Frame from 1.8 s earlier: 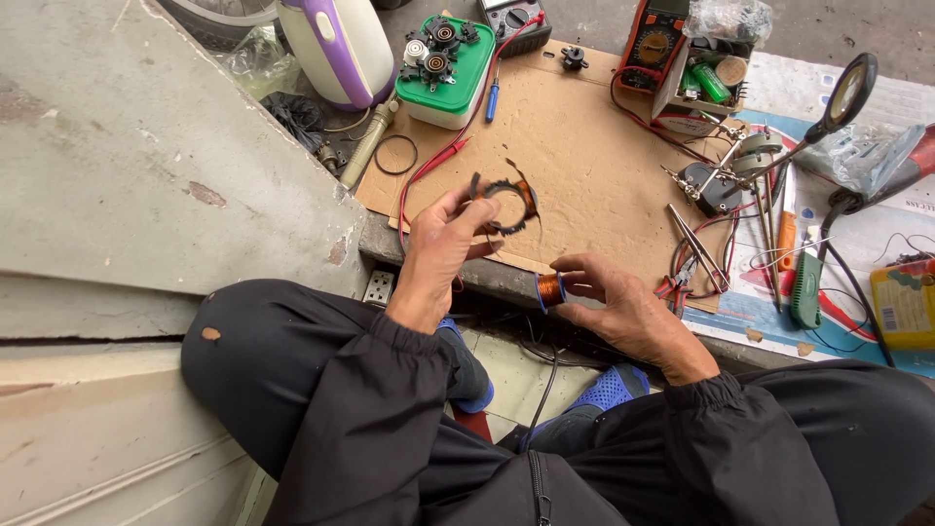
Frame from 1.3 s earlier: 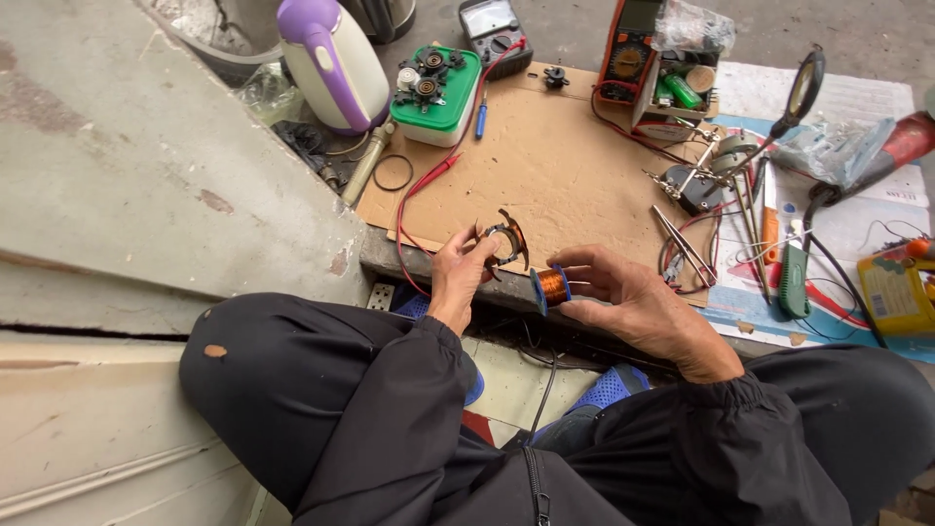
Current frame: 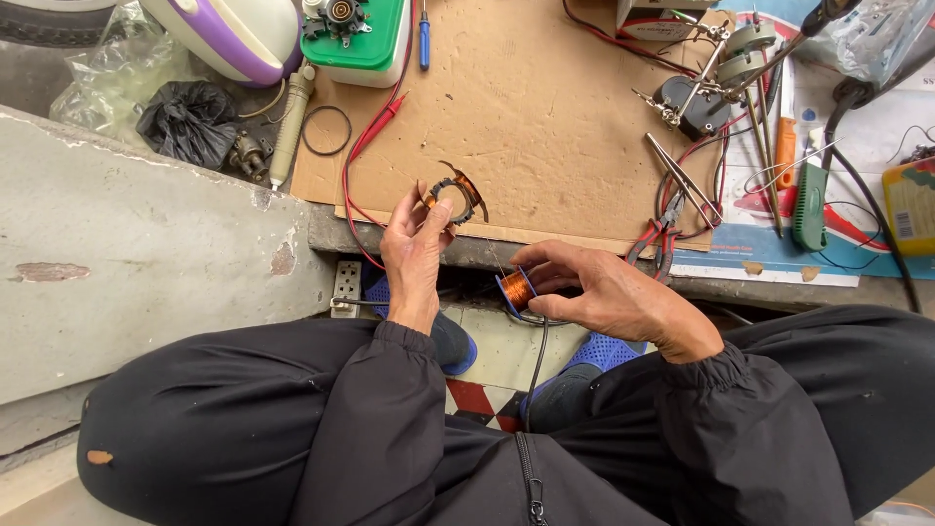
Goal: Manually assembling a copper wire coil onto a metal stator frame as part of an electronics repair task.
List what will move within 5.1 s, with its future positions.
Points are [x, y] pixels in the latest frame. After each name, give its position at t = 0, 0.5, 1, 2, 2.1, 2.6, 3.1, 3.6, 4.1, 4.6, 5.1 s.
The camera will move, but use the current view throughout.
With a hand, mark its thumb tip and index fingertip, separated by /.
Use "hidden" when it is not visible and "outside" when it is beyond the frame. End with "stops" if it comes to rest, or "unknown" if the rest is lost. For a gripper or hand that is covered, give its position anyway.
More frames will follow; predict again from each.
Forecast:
black stator frame with copper windings: [456, 199] [499, 264] [516, 328] [469, 290] [470, 291] [473, 287] [479, 281] [467, 274] [472, 287] [473, 288] [478, 279]
blue spool of copper wire: [517, 289] [529, 223] [536, 207] [520, 297] [523, 304] [537, 281] [527, 240] [514, 246] [529, 240] [523, 246] [513, 256]
left hand: [452, 201]/[423, 182] [497, 264]/[484, 234] [511, 313]/[523, 293] [460, 240]/[470, 255] [464, 239]/[475, 255] [461, 233]/[471, 245] [451, 240]/[474, 235] [434, 230]/[467, 222] [448, 237]/[479, 237] [447, 237]/[475, 239] [470, 244]/[477, 231]
right hand: [537, 307]/[511, 264] [539, 258]/[541, 188] [540, 242]/[555, 180] [542, 321]/[509, 269] [545, 324]/[512, 277] [562, 299]/[541, 248] [557, 232]/[536, 223] [537, 236]/[539, 239] [561, 221]/[545, 240] [554, 230]/[545, 242] [525, 254]/[533, 244]

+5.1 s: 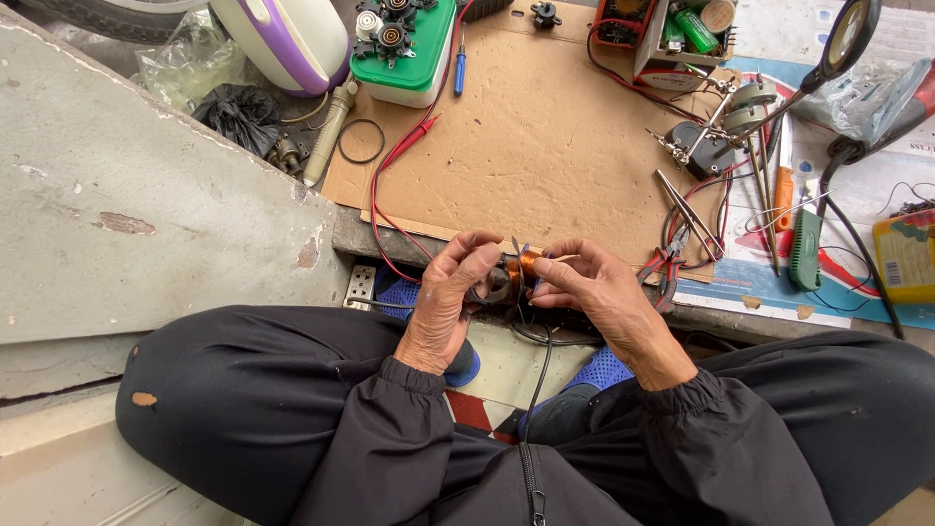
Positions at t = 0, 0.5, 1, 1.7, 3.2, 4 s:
black stator frame with copper windings: [495, 283] [515, 259] [519, 254] [508, 258] [528, 292] [507, 253]
blue spool of copper wire: [529, 266] [539, 291] [536, 296] [541, 276] [560, 256] [538, 285]
left hand: [491, 249]/[497, 239] [528, 274]/[512, 231] [516, 268]/[514, 217] [515, 250]/[498, 225] [524, 305]/[530, 259] [496, 238]/[494, 230]
right hand: [541, 264]/[548, 257] [547, 266]/[541, 263] [558, 260]/[549, 279] [549, 270]/[549, 257] [582, 241]/[576, 247] [550, 272]/[544, 266]

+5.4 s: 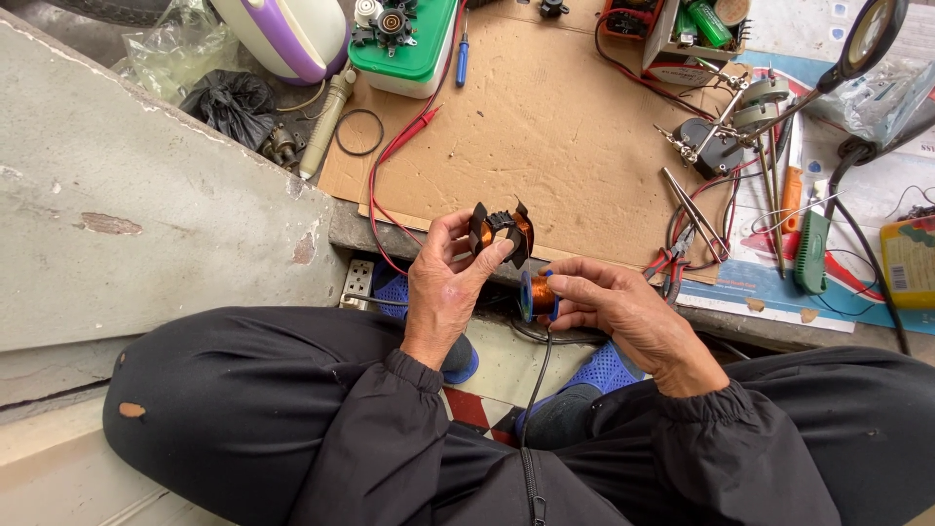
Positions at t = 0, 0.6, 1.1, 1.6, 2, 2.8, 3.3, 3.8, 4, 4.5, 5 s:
black stator frame with copper windings: [501, 234] [506, 272] [529, 299] [527, 268] [509, 240] [508, 234] [504, 234] [513, 255] [516, 266] [532, 293] [509, 246]
blue spool of copper wire: [539, 295] [563, 256] [562, 254] [560, 276] [544, 282] [544, 282] [540, 282] [559, 257] [567, 248] [572, 243] [554, 266]
left hand: [514, 247]/[479, 217] [520, 287]/[515, 242] [527, 311]/[535, 263] [518, 270]/[514, 226] [497, 233]/[490, 215] [497, 232]/[483, 228] [507, 240]/[479, 229] [528, 266]/[503, 239] [529, 277]/[511, 240] [529, 306]/[540, 256] [493, 241]/[490, 205]
right hand: [555, 281]/[545, 277] [586, 247]/[579, 238] [583, 246]/[584, 242] [565, 261]/[565, 251] [553, 274]/[547, 255] [563, 270]/[555, 265] [556, 274]/[549, 262] [575, 266]/[575, 229] [584, 251]/[583, 221] [591, 238]/[589, 225] [567, 261]/[564, 244]

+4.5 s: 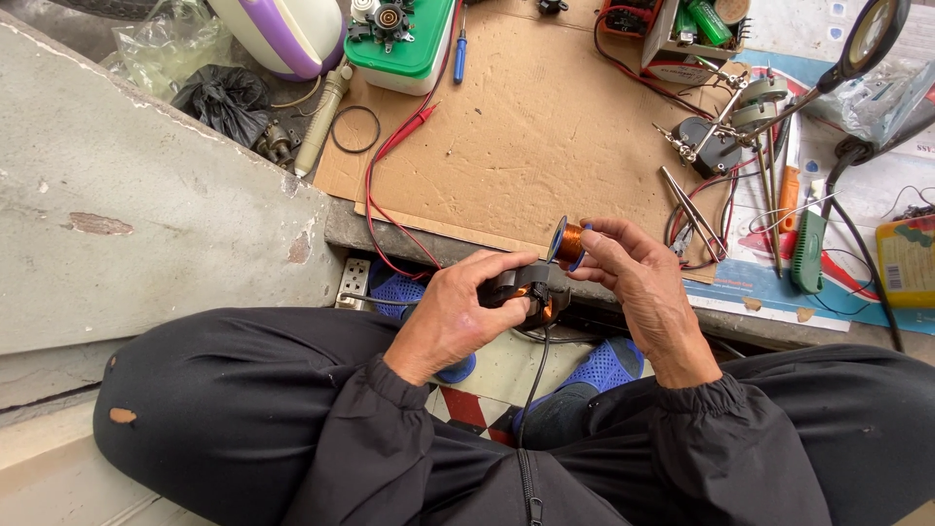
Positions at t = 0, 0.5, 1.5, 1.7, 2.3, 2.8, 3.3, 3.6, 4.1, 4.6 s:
black stator frame with copper windings: [527, 292] [505, 245] [497, 237] [504, 246] [522, 288] [520, 265] [500, 235] [496, 242] [515, 305] [526, 277]
blue spool of copper wire: [568, 243] [550, 265] [541, 287] [550, 276] [562, 244] [558, 260] [536, 289] [544, 281] [557, 261] [557, 266]
left hand: [525, 306]/[536, 255] [489, 240]/[485, 204] [500, 243]/[471, 228] [510, 254]/[481, 233] [520, 296]/[520, 255] [512, 261]/[505, 222] [494, 233]/[476, 218] [500, 242]/[475, 220] [519, 308]/[522, 266] [524, 275]/[521, 238]
right hand: [587, 237]/[585, 224] [563, 260]/[560, 243] [558, 279]/[550, 265] [571, 271]/[561, 255] [581, 243]/[581, 223] [558, 260]/[560, 237] [550, 297]/[548, 256] [559, 293]/[556, 252] [575, 266]/[571, 228] [564, 269]/[564, 239]

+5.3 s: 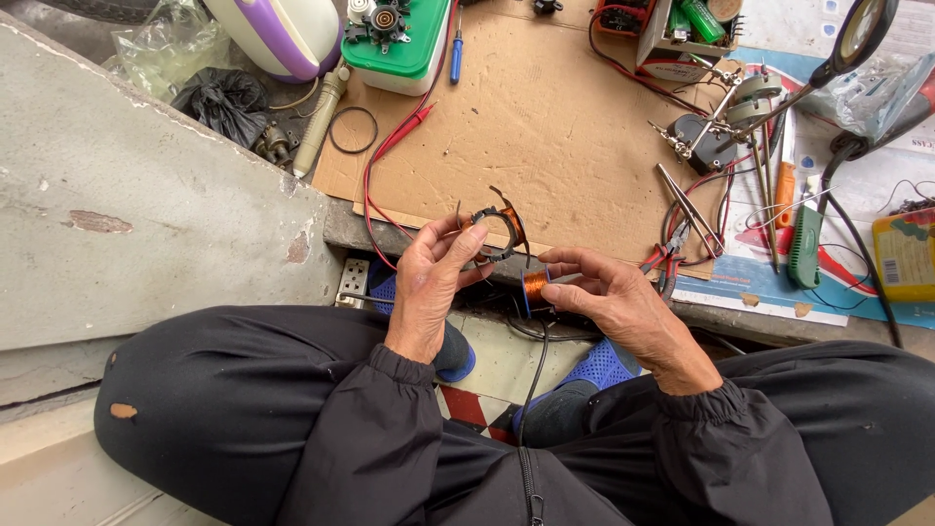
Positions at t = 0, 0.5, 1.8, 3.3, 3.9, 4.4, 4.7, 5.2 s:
black stator frame with copper windings: [494, 234] [503, 256] [490, 234] [503, 245] [499, 267] [522, 297] [509, 260] [497, 239]
blue spool of copper wire: [535, 291] [550, 270] [537, 286] [540, 293] [551, 270] [566, 240] [548, 278] [543, 297]
left hand: [484, 228]/[470, 218] [514, 266]/[489, 234] [480, 232]/[468, 211] [489, 243]/[478, 214] [509, 272]/[496, 237] [509, 287]/[515, 257] [505, 255]/[494, 216] [500, 240]/[476, 210]
right hand: [546, 294]/[543, 259] [569, 271]/[567, 233] [547, 294]/[544, 260] [552, 307]/[548, 273] [570, 293]/[567, 244] [572, 263]/[583, 222] [554, 299]/[556, 257] [567, 320]/[556, 269]

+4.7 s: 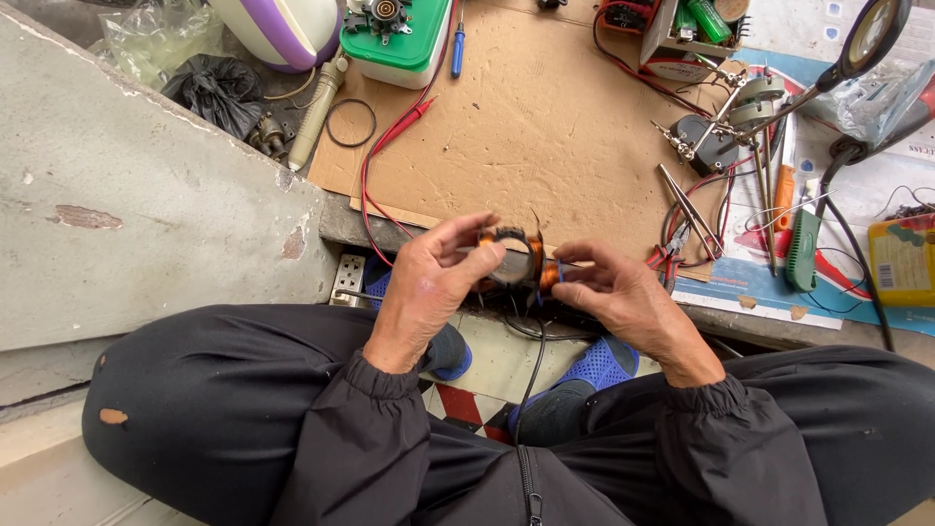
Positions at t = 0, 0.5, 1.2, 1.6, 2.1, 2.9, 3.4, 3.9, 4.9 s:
black stator frame with copper windings: [511, 259] [499, 237] [522, 296] [503, 247] [494, 234] [520, 293] [519, 293] [496, 235] [515, 305]
blue spool of copper wire: [549, 278] [545, 297] [573, 234] [542, 289] [540, 298] [575, 228] [573, 227] [535, 306] [577, 227]
left hand: [508, 254]/[497, 214] [502, 238]/[478, 207] [510, 282]/[514, 255] [497, 241]/[484, 206] [484, 226]/[472, 213] [517, 286]/[509, 259] [511, 286]/[506, 258] [485, 228]/[469, 210] [514, 295]/[505, 272]
right hand: [555, 299]/[557, 257] [568, 321]/[559, 269] [574, 254]/[589, 211] [553, 305]/[550, 265] [552, 317]/[542, 273] [582, 253]/[600, 208] [571, 247]/[594, 203] [535, 327]/[530, 285] [576, 255]/[595, 209]

